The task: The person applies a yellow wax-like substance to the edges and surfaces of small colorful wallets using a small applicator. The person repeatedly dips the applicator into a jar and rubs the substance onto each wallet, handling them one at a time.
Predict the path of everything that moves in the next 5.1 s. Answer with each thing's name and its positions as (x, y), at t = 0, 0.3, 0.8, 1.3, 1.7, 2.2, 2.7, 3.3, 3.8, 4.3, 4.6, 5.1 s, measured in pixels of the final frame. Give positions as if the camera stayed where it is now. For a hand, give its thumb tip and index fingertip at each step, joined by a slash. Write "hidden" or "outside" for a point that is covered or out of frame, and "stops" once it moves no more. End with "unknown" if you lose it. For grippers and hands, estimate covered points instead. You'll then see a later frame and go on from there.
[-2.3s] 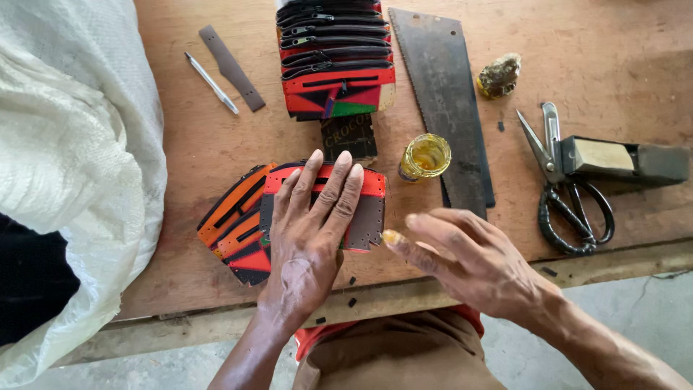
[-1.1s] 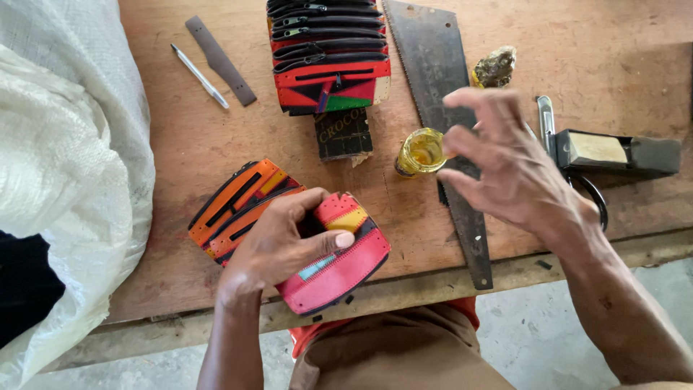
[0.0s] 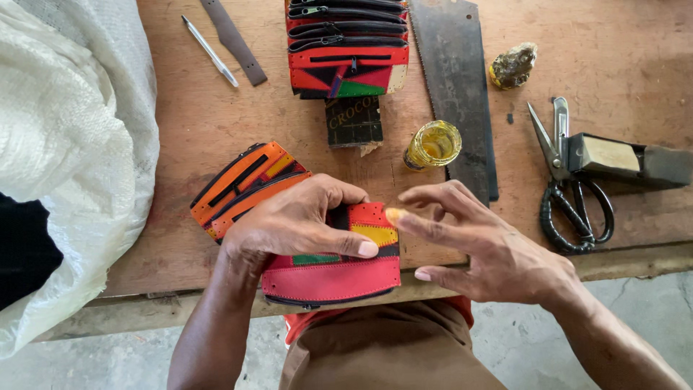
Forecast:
red multicolored patchwork zip wallet: (331, 255) (329, 250) (327, 245) (328, 243) (324, 238) (380, 258) (362, 241) (374, 233) (364, 225) (357, 232) (359, 218) (368, 222)
left hand: (376, 253)/(381, 234) (370, 246)/(379, 229) (368, 239)/(372, 226) (368, 238)/(370, 225) (361, 228)/(363, 213) (373, 234)/(386, 220) (344, 223)/(370, 229) (379, 233)/(367, 201) (369, 230)/(357, 209) (361, 231)/(360, 209) (362, 229)/(361, 200) (366, 232)/(377, 201)
right hand: (424, 282)/(394, 221) (428, 268)/(400, 229) (423, 251)/(396, 234) (429, 249)/(398, 228) (432, 280)/(419, 251) (418, 263)/(438, 170) (456, 203)/(447, 158) (423, 269)/(417, 181) (440, 209)/(460, 164) (455, 177)/(476, 153) (427, 290)/(424, 179) (474, 323)/(405, 195)

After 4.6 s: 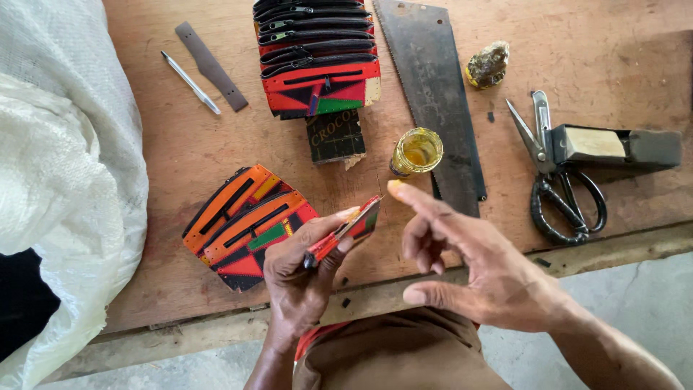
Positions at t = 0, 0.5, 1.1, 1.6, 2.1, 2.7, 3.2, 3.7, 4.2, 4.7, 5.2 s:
red multicolored patchwork zip wallet: (344, 232) (352, 235) (349, 251) (351, 269) (355, 249) (359, 252) (358, 257) (357, 265) (357, 264) (366, 261) (365, 258)
left hand: (349, 242)/(345, 214) (353, 245)/(358, 215) (345, 251)/(302, 195) (347, 264)/(345, 207) (352, 242)/(364, 234) (358, 248)/(363, 224) (359, 250)/(361, 220) (350, 262)/(352, 217) (352, 259)/(358, 222) (361, 254)/(364, 218) (359, 252)/(362, 215)
right hand: (413, 299)/(402, 189) (458, 328)/(388, 204) (449, 206)/(431, 159) (452, 184)/(424, 151) (467, 262)/(453, 182) (414, 259)/(391, 204) (421, 288)/(396, 251) (452, 187)/(420, 161) (462, 204)/(457, 169) (444, 290)/(428, 194) (427, 284)/(406, 219)

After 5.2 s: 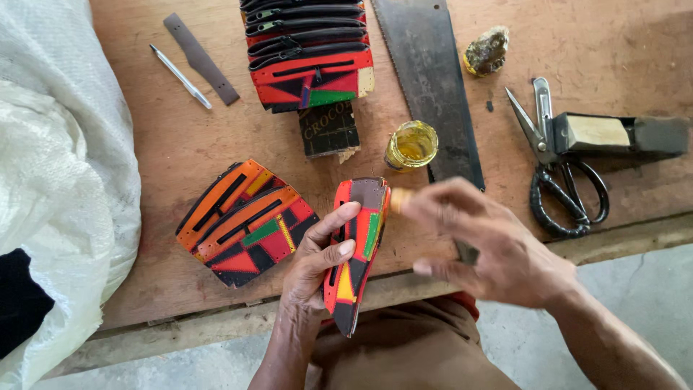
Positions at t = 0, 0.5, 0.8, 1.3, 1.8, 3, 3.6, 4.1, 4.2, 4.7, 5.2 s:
red multicolored patchwork zip wallet: (356, 252) (350, 240) (348, 240) (349, 253) (343, 236) (336, 215) (338, 197) (331, 195) (331, 195) (335, 197) (341, 192)
left hand: (350, 247)/(353, 208) (347, 239)/(346, 197) (344, 239)/(343, 197) (346, 249)/(346, 209) (338, 235)/(337, 197) (334, 247)/(336, 205) (339, 229)/(337, 185) (335, 226)/(333, 188) (335, 227)/(335, 187) (337, 230)/(334, 189) (345, 223)/(341, 184)
right hand: (416, 281)/(393, 216) (417, 267)/(378, 237) (411, 285)/(370, 269) (402, 237)/(380, 183) (386, 280)/(354, 237) (450, 194)/(441, 159) (394, 301)/(353, 245) (445, 203)/(429, 158) (448, 191)/(430, 156) (449, 187)/(435, 150) (408, 291)/(389, 202)

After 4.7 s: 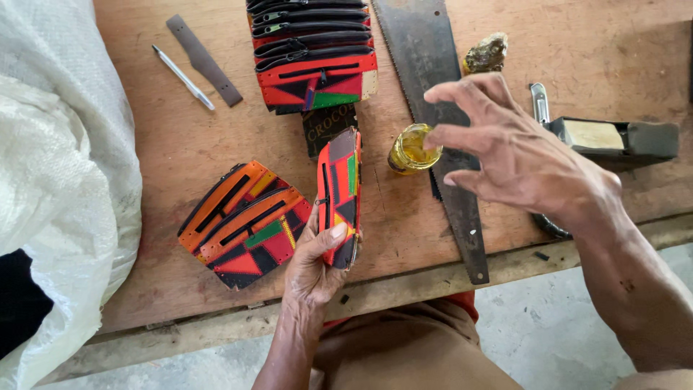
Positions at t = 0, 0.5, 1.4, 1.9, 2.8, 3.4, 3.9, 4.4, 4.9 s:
red multicolored patchwork zip wallet: (339, 198) (345, 193) (347, 194) (359, 209) (331, 225) (338, 226) (345, 229) (342, 225) (341, 223)
left hand: (342, 231)/(338, 191) (350, 224)/(345, 186) (348, 225)/(343, 180) (355, 239)/(354, 188) (334, 246)/(305, 186) (338, 246)/(314, 183) (346, 251)/(318, 181) (345, 247)/(318, 179) (344, 243)/(316, 175)
right hand: (451, 187)/(438, 152) (414, 288)/(395, 201) (409, 235)/(371, 217) (422, 218)/(379, 218) (451, 172)/(413, 156) (447, 248)/(439, 171) (432, 277)/(401, 215) (425, 263)/(396, 181) (427, 263)/(399, 197)

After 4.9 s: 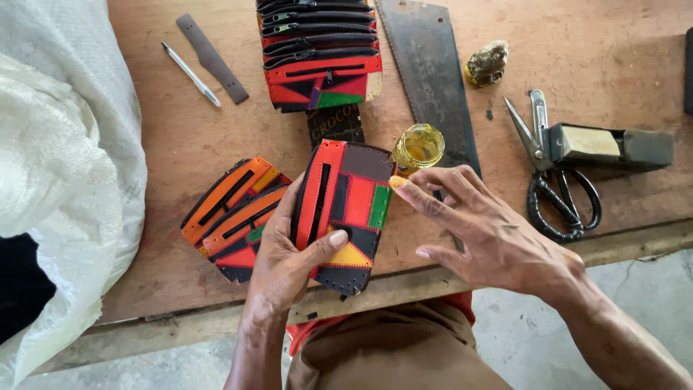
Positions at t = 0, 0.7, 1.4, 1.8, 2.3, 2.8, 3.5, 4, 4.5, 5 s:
red multicolored patchwork zip wallet: (342, 216) (332, 195) (319, 189) (292, 225) (331, 248) (335, 260) (331, 259) (321, 241) (320, 225) (319, 216)
left hand: (345, 235)/(319, 168) (338, 215)/(309, 155) (306, 195)/(294, 164) (291, 235)/(282, 212) (320, 293)/(323, 254) (328, 300)/(337, 267) (331, 295)/(334, 268) (327, 287)/(323, 249) (324, 267)/(321, 234) (321, 256)/(319, 224)
right hand: (426, 258)/(401, 191) (413, 265)/(377, 229) (425, 253)/(414, 229) (431, 192)/(417, 153) (464, 193)/(467, 152) (426, 289)/(405, 191) (417, 284)/(395, 183) (408, 309)/(376, 239) (404, 306)/(382, 278) (396, 273)/(383, 249)

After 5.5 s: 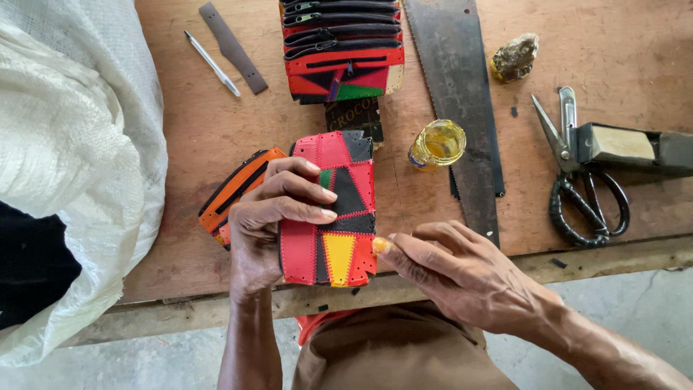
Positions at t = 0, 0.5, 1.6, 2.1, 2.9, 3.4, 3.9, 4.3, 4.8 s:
red multicolored patchwork zip wallet: (329, 208) (315, 205) (328, 192) (348, 192) (355, 193) (351, 191) (351, 184) (350, 180) (339, 184)
left hand: (335, 247)/(331, 217) (313, 232)/(310, 211) (334, 207)/(333, 180) (354, 210)/(355, 182) (358, 210)/(367, 184) (356, 206)/(363, 185) (363, 191)/(366, 174) (360, 195)/(356, 172) (365, 206)/(356, 179)
right hand: (397, 273)/(388, 240) (419, 276)/(415, 235) (519, 181)/(531, 117) (430, 264)/(423, 177) (425, 246)/(421, 194) (416, 234)/(395, 214) (440, 214)/(400, 203) (438, 224)/(400, 211) (450, 203)/(432, 165)

